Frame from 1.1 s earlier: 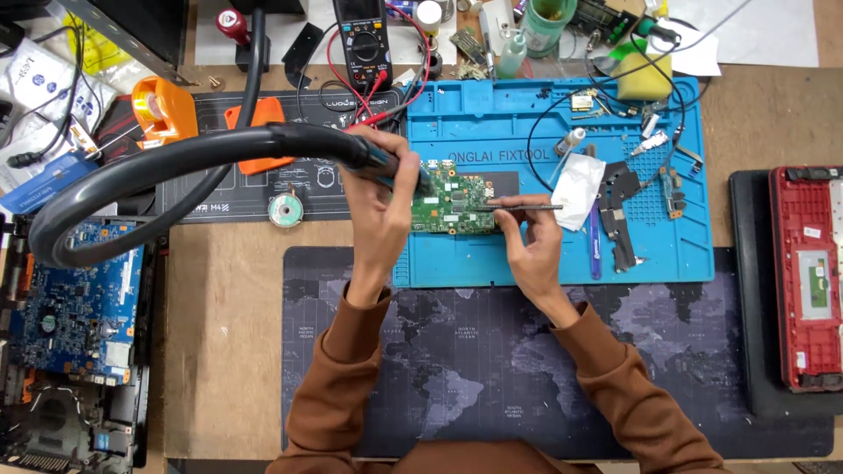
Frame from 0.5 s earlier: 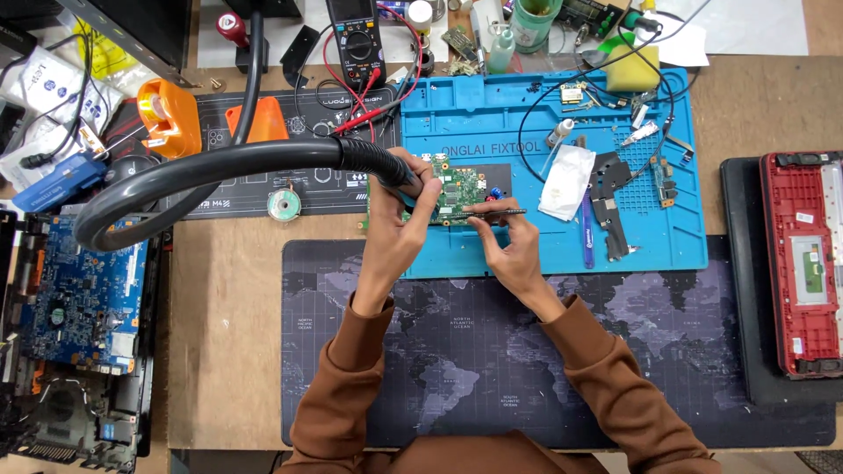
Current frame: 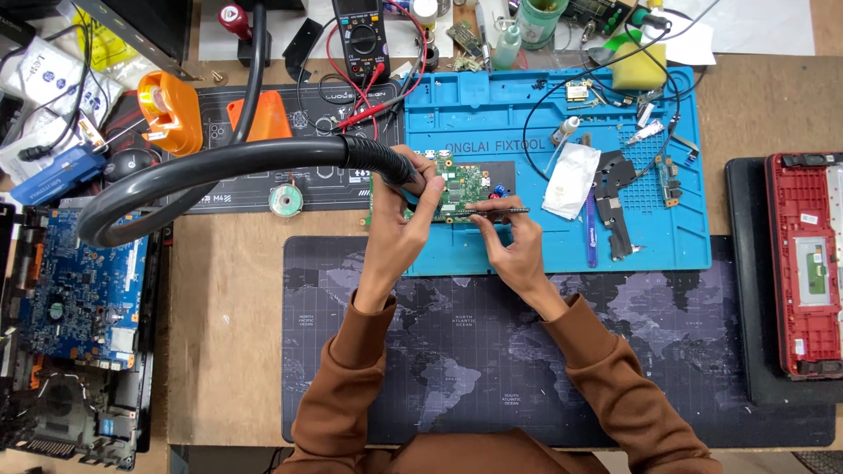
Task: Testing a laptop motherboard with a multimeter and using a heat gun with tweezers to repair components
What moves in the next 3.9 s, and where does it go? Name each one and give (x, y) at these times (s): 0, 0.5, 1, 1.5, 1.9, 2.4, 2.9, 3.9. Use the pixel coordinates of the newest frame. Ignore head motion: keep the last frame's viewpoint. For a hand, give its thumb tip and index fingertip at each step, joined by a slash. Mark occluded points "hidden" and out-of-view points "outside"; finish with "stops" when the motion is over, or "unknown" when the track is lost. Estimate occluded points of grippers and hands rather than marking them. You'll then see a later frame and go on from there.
black heat gun with hose: (394, 166) (393, 167) (391, 166) (367, 151) (360, 92) (378, 80) (374, 81) (365, 104)
metal tweezers: (487, 211) (488, 211) (490, 211) (514, 178) (480, 105) (476, 106) (474, 107) (496, 139)
left hand: (434, 176)/(427, 172) (434, 177)/(427, 173) (430, 176)/(423, 170) (392, 138)/(369, 122) (381, 74)/(352, 61) (405, 72)/(384, 58) (400, 72)/(381, 59) (392, 91)/(364, 78)
right hand: (472, 214)/(474, 210) (473, 216)/(474, 209) (473, 214)/(476, 208) (494, 180)/(494, 173) (468, 112)/(472, 102) (465, 112)/(468, 102) (465, 111)/(468, 102) (479, 147)/(481, 137)

